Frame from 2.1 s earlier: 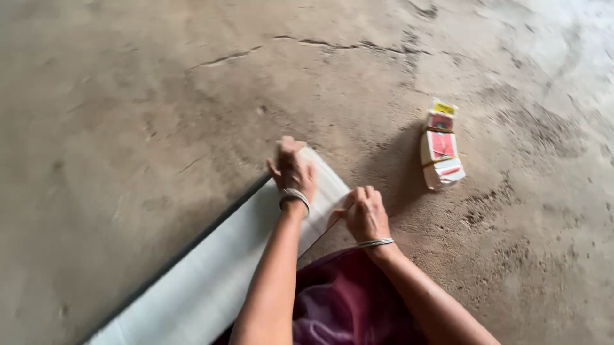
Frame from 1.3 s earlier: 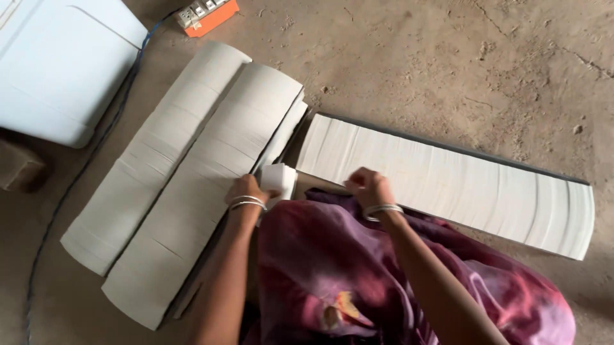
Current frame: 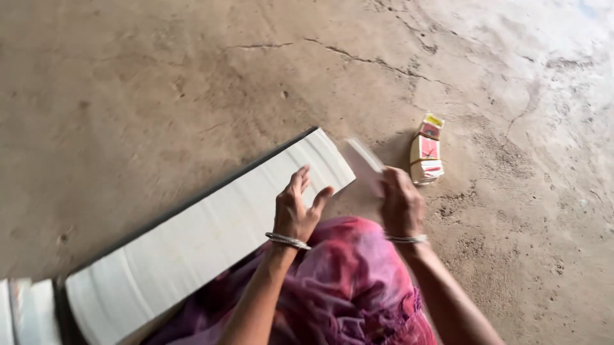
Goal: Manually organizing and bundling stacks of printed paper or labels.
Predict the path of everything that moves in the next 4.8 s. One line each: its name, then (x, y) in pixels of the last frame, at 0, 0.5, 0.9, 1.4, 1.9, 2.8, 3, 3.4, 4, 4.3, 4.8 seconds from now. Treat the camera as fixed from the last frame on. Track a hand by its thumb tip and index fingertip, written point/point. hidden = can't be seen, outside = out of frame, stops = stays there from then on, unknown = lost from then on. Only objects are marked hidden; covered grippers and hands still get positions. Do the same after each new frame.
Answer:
thin stack of curved yellow-printed labels: (369, 161) (382, 187) (383, 177) (388, 176) (383, 137) (386, 127) (385, 129) (385, 133) (377, 142) (356, 133) (344, 131)
left hand: (323, 187)/(294, 172) (327, 162)/(331, 131) (347, 147)/(345, 137) (352, 137)/(342, 140) (350, 136)/(342, 138) (348, 133)/(342, 135) (346, 132)/(340, 135) (348, 134)/(342, 136) (349, 139)/(339, 137) (349, 139)/(337, 144) (344, 144)/(338, 145)
right hand: (377, 182)/(376, 176) (394, 185)/(393, 179) (380, 189)/(394, 167) (385, 189)/(397, 168) (386, 141)/(389, 135) (376, 130)/(379, 124) (381, 131)/(379, 122) (376, 132)/(379, 128) (356, 129)/(365, 130) (332, 113)/(339, 116) (316, 113)/(325, 119)

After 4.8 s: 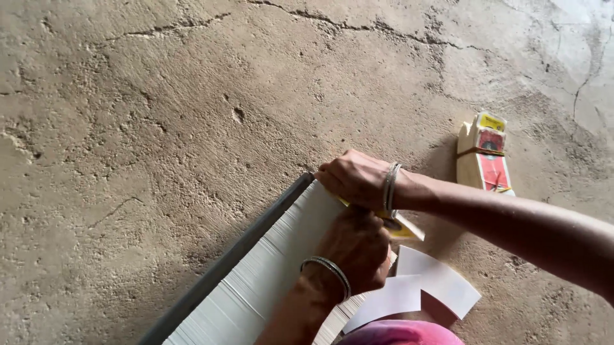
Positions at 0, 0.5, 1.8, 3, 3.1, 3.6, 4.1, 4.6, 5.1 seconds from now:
thin stack of curved yellow-printed labels: (376, 211) (369, 211) (373, 205) (371, 211) (371, 212) (367, 210) (378, 230) (371, 223) (377, 225)
left hand: (387, 251)/(374, 251) (300, 178)/(306, 180) (356, 167)/(327, 175) (363, 180)/(333, 187) (363, 181)/(334, 189) (358, 182)/(335, 190) (359, 198)/(331, 197) stops
right hand: (321, 180)/(336, 183) (324, 173)/(334, 178) (393, 222)/(397, 234) (392, 239)/(404, 249) (392, 240)/(404, 250) (393, 247)/(396, 248) (401, 276)/(407, 260) (395, 232)/(399, 251) (396, 233)/(392, 218)

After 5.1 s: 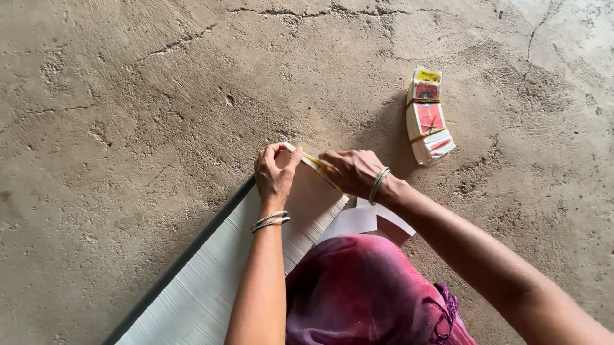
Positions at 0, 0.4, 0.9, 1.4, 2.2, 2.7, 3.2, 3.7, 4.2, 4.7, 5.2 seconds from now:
thin stack of curved yellow-printed labels: (316, 167) (318, 166) (312, 163) (318, 172) (308, 173) (306, 169) stops
curved label with yellow front and white back: hidden hidden hidden (388, 149) (378, 215) (375, 227) stops
left hand: (301, 148)/(286, 149) (305, 149)/(287, 147) (298, 148)/(285, 148) (290, 143)/(282, 146) (284, 148)/(275, 151) (288, 146)/(275, 149) (298, 149)/(273, 149) (301, 152)/(274, 150) (293, 154)/(278, 151) (289, 146)/(280, 155) (292, 149)/(282, 154)
right hand: (326, 171)/(324, 160) (326, 166)/(329, 166) (321, 163)/(326, 166) (410, 156)/(407, 160) (380, 196)/(386, 181) (325, 188)/(334, 190) (324, 194)/(333, 200) (325, 201)/(329, 201) (296, 180)/(316, 180) (298, 175)/(310, 177) (299, 174)/(310, 175)

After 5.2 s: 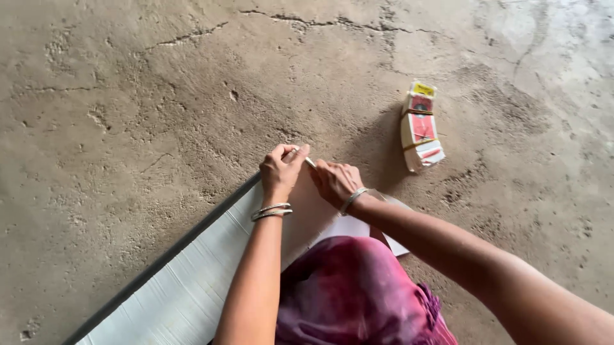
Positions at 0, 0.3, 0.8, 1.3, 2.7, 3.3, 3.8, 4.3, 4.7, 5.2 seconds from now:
rubber-banded bundle of red and yellow labels: (421, 127) (421, 127) (421, 127) (421, 127) (403, 117) (312, 128) (312, 154) (208, 149) (215, 164) (106, 207)
thin stack of curved yellow-printed labels: (317, 169) (325, 164) (345, 174) (419, 164) (373, 228) (373, 228) hidden hidden hidden hidden
left hand: (308, 147)/(296, 152) (299, 142)/(297, 151) (299, 150)/(286, 144) (298, 150)/(286, 145) (325, 212)/(325, 184) (252, 247)/(273, 222) (208, 250)/(197, 219) outside (89, 342)/outside (91, 344)/outside
right hand: (312, 172)/(323, 174) (325, 169)/(332, 169) (346, 174)/(347, 170) (421, 162)/(418, 161) (396, 129)/(426, 83) (305, 122)/(299, 96) (311, 149)/(316, 117) (222, 146)/(219, 103) (218, 154)/(209, 115) (144, 220)/(120, 194)

